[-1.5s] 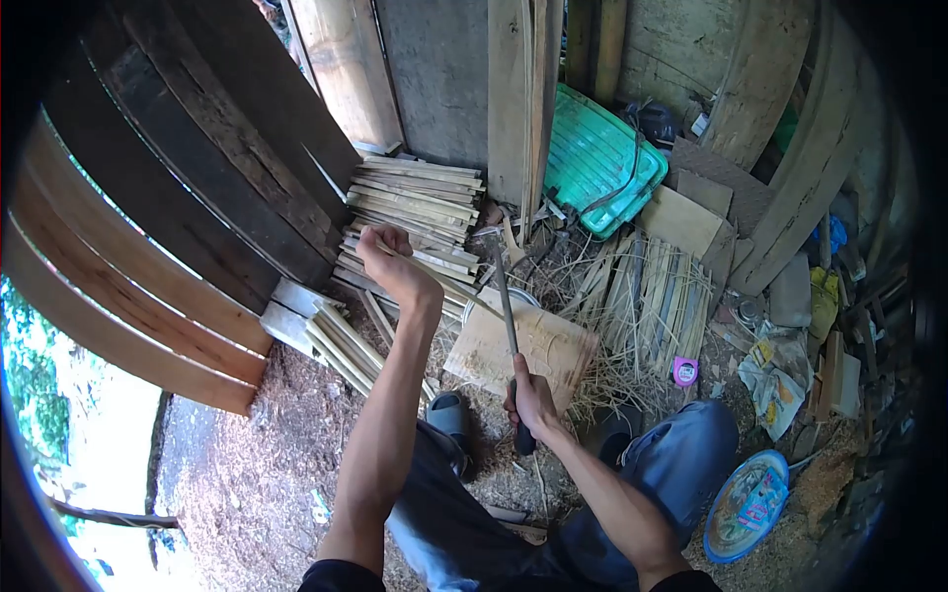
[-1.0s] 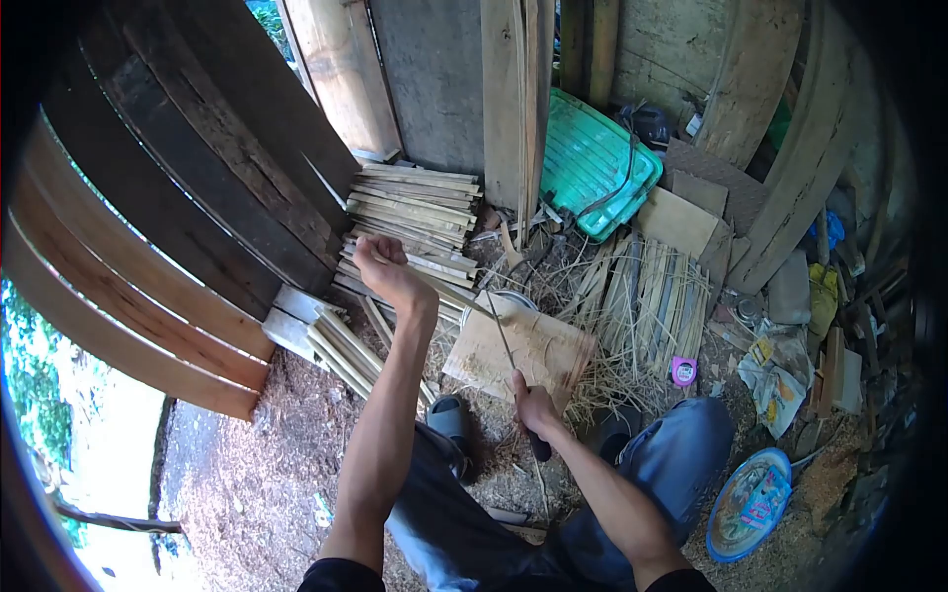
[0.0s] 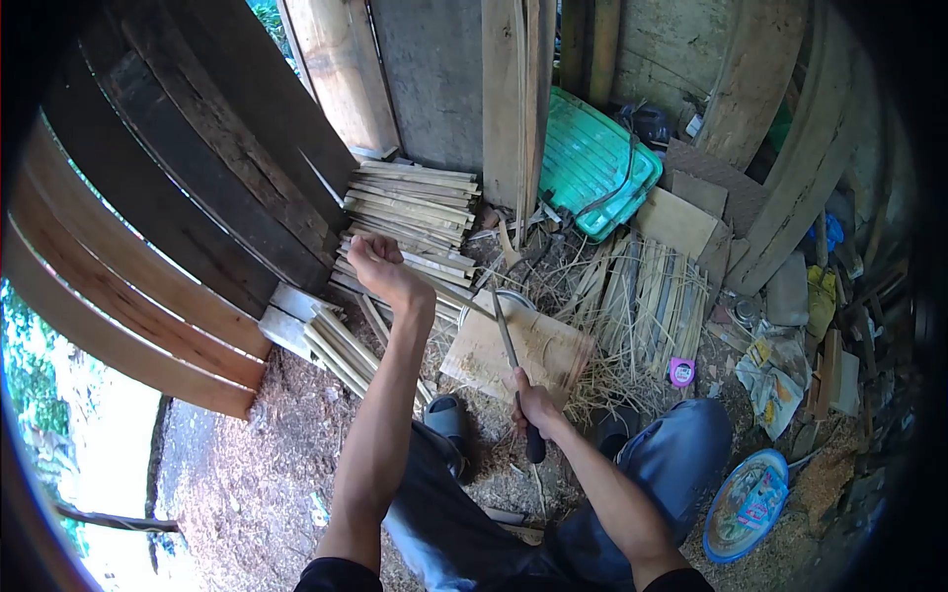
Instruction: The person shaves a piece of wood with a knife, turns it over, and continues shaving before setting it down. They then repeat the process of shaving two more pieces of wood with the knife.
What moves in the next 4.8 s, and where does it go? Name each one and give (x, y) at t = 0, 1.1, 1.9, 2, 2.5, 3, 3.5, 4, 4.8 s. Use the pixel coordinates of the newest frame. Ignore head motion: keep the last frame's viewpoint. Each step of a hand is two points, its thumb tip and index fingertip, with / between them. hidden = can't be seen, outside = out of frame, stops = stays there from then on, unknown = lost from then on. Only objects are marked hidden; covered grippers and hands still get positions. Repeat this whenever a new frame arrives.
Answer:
long knife with dark handle: (512, 360) (505, 351) (520, 363) (510, 353) (521, 364) (525, 370) (527, 330) (557, 293) (555, 332)
flat bamboo strip: (434, 284) (453, 279) (451, 285) (449, 284) (447, 290) (443, 285) (451, 283) (460, 258) (514, 299)
left hand: (352, 239)/(373, 250) (385, 217)/(404, 251) (368, 222)/(403, 251) (376, 220)/(410, 253) (380, 225)/(406, 253) (384, 219)/(410, 247) (372, 203)/(419, 234) (365, 197)/(406, 197) (518, 285)/(516, 281)
right hand: (517, 370)/(517, 409) (509, 353)/(509, 395) (518, 371)/(525, 412) (516, 357)/(516, 398) (525, 369)/(530, 405) (528, 372)/(534, 408) (499, 340)/(520, 354) (538, 317)/(540, 327) (530, 344)/(534, 350)

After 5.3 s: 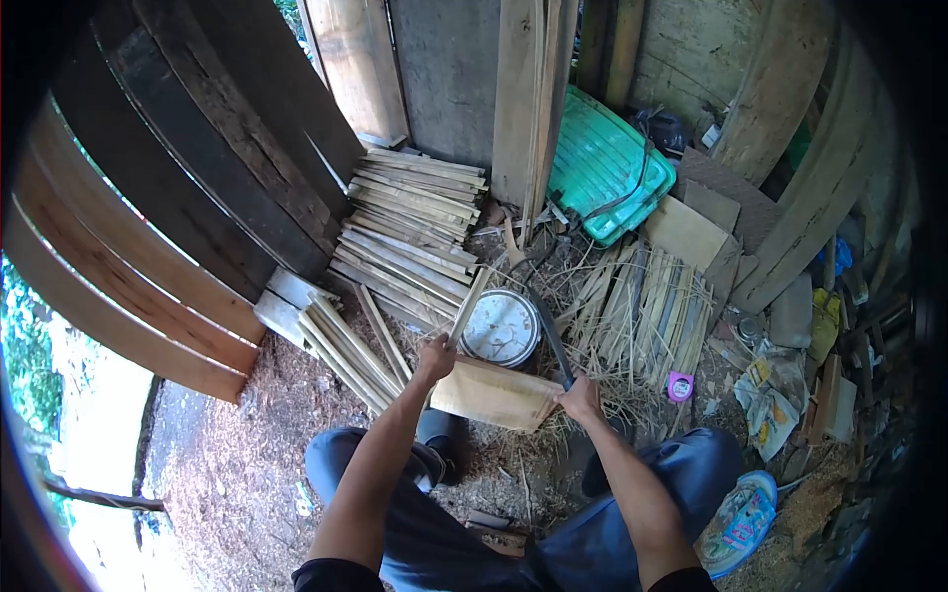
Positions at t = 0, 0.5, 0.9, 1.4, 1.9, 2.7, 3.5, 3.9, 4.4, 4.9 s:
long knife with dark handle: (561, 363) (569, 326) (584, 291) (577, 271) (630, 211) (626, 258) (550, 290) (518, 327) (528, 326) (502, 347)
flat bamboo strip: (450, 340) (439, 337) (435, 266) (456, 273) (485, 265) (449, 244) (455, 264) (456, 272) stops
light rectangular wooden board: (495, 395) (494, 379) (488, 330) (498, 328) (502, 336) stops
left hand: (454, 346)/(449, 337) (446, 331)/(438, 323) (441, 256)/(435, 249) (471, 257)/(470, 256) (507, 276)/(507, 244) (422, 223)/(429, 224) (425, 203)/(447, 203) (391, 203)/(424, 230) (387, 197)/(424, 229) (406, 204)/(437, 241)
right hand: (550, 398)/(566, 386) (554, 373)/(567, 365) (564, 307)/(578, 308) (561, 285)/(577, 295) (599, 226)/(593, 233) (591, 270)/(591, 281) (548, 293)/(551, 335) (535, 345)/(517, 388) (541, 343)/(513, 385) (521, 352)/(507, 400)

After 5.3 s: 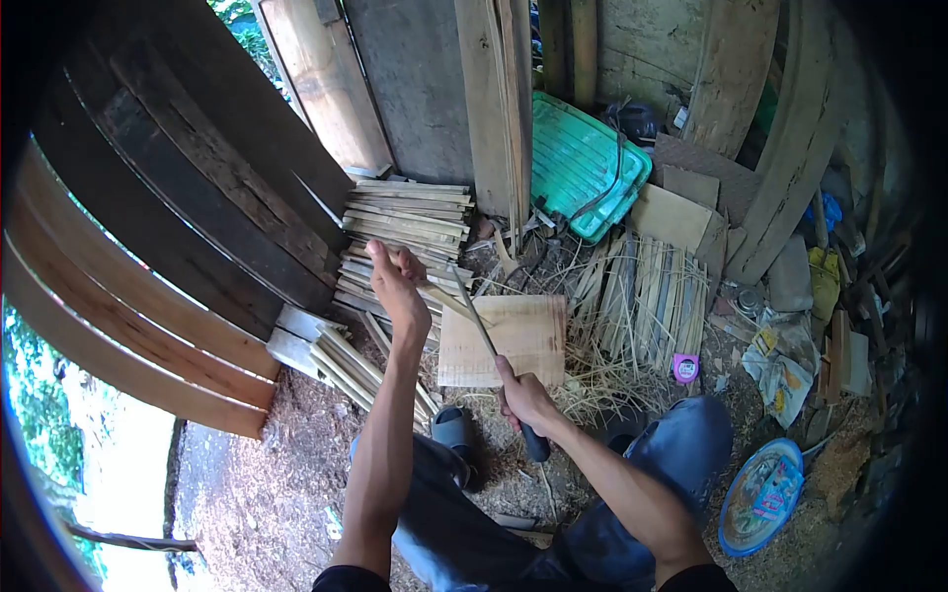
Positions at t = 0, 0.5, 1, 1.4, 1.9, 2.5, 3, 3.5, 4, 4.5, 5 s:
long knife with dark handle: (495, 355) (493, 339) (494, 355) (495, 355) (490, 365) (511, 374) (483, 362) (483, 364) (505, 373) (483, 356) (514, 376)
flat bamboo strip: (431, 290) (428, 291) (426, 296) (421, 303) (416, 307) (408, 305) (412, 309) (409, 310) (405, 313) (406, 310) (400, 308)
left hand: (365, 240)/(403, 268) (356, 245)/(394, 267) (368, 242)/(403, 268) (354, 254)/(389, 279) (341, 265)/(378, 285) (336, 267)/(368, 267) (333, 272)/(355, 281) (327, 280)/(349, 287) (321, 282)/(346, 289) (341, 271)/(367, 292) (329, 270)/(356, 283)
right hand: (496, 361)/(507, 402) (502, 347)/(509, 389) (505, 352)/(509, 397) (504, 355)/(514, 399) (495, 370)/(514, 412) (513, 379)/(525, 414) (489, 364)/(495, 406) (484, 369)/(501, 411) (502, 378)/(517, 412) (493, 361)/(505, 405) (512, 377)/(522, 412)

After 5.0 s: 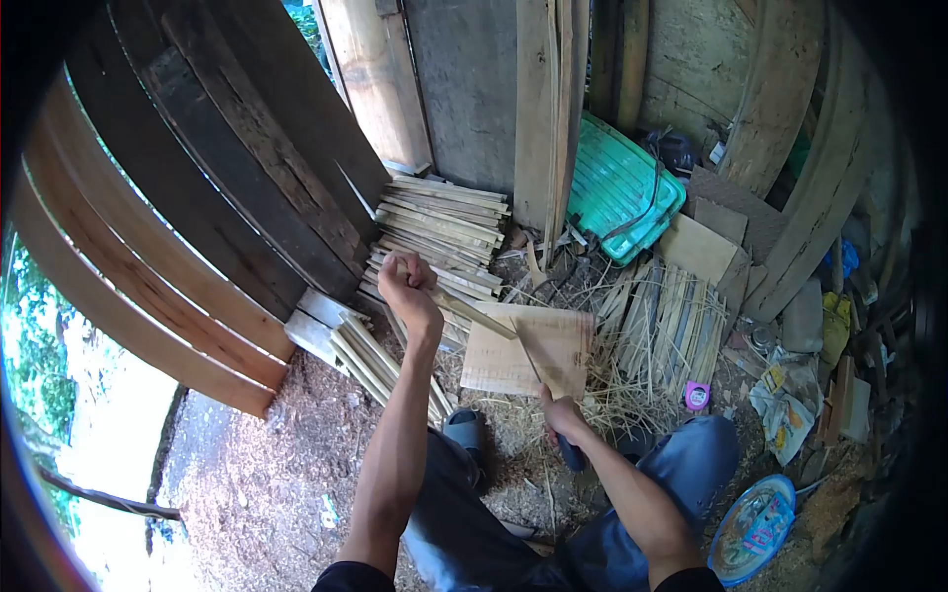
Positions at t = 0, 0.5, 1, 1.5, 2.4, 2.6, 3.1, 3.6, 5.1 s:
long knife with dark handle: (541, 383) (504, 358) (500, 341) (506, 365) (511, 367) (499, 358) (519, 369) (509, 362) (486, 347)
flat bamboo strip: (452, 302) (449, 303) (457, 305) (476, 307) (470, 307) (473, 307) (472, 306) (468, 304) (475, 299)
left hand: (386, 255)/(410, 271) (379, 260)/(400, 273) (399, 261)/(420, 275) (422, 261)/(437, 276) (397, 267)/(418, 283) (397, 267)/(421, 281) (393, 264)/(418, 281) (393, 264)/(414, 279) (395, 261)/(417, 270)
right hand: (539, 384)/(544, 419) (512, 359)/(513, 403) (513, 359)/(509, 406) (514, 367)/(516, 406) (513, 373)/(518, 420) (510, 369)/(517, 413) (521, 372)/(525, 413) (511, 369)/(523, 411) (493, 361)/(500, 404)

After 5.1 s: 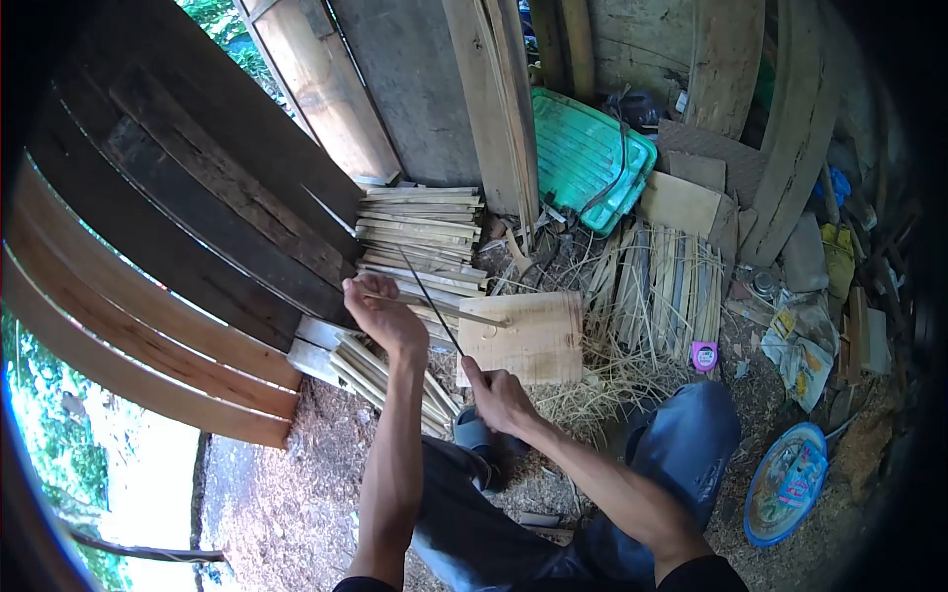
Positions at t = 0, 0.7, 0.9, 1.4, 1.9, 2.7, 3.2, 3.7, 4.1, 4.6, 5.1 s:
long knife with dark handle: (458, 348) (507, 369) (516, 372) (515, 370) (522, 354) (544, 274) (571, 237) (557, 242) (557, 242) (559, 246) (601, 214)
flat bamboo strip: (430, 305) (424, 302) (426, 302) (424, 301) (427, 291) (463, 260) (518, 269) (529, 296) (524, 293) (527, 298) (536, 271)
left hand: (344, 283)/(368, 287) (340, 277)/(365, 283) (342, 274)/(366, 277) (342, 274)/(362, 278) (344, 259)/(364, 265) (462, 249)/(462, 241) (503, 245)/(519, 251) (505, 250)/(517, 239) (515, 259)/(513, 250) (512, 255)/(515, 242) (535, 279)/(536, 264)
right hand: (466, 361)/(484, 402) (509, 373)/(521, 411) (517, 374)/(527, 412) (515, 374)/(524, 412) (524, 355)/(528, 394) (530, 311)/(543, 323) (543, 271)/(548, 277) (534, 284)/(544, 289) (535, 288)/(544, 290) (532, 294)/(543, 293) (563, 247)/(567, 253)

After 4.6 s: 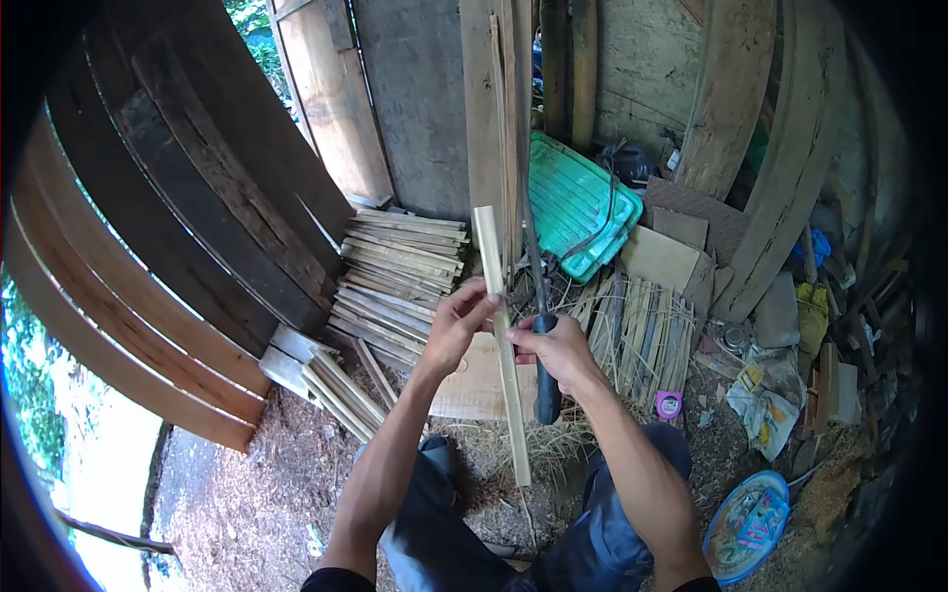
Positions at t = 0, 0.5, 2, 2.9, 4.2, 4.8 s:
long knife with dark handle: (539, 293) (581, 267) (528, 333) (485, 364) (493, 384) (478, 365)
flat bamboo strip: (504, 337) (515, 314) (445, 299) (410, 319) (416, 321) (416, 329)
left hand: (495, 296)/(498, 284) (513, 321)/(516, 307) (468, 315)/(458, 308) (372, 268)/(387, 280) (389, 274)/(403, 291) (393, 283)/(404, 302)
right hand: (508, 334)/(519, 334) (542, 295)/(545, 300) (506, 352)/(513, 361) (494, 387)/(481, 420) (498, 393)/(504, 431) (485, 382)/(486, 426)

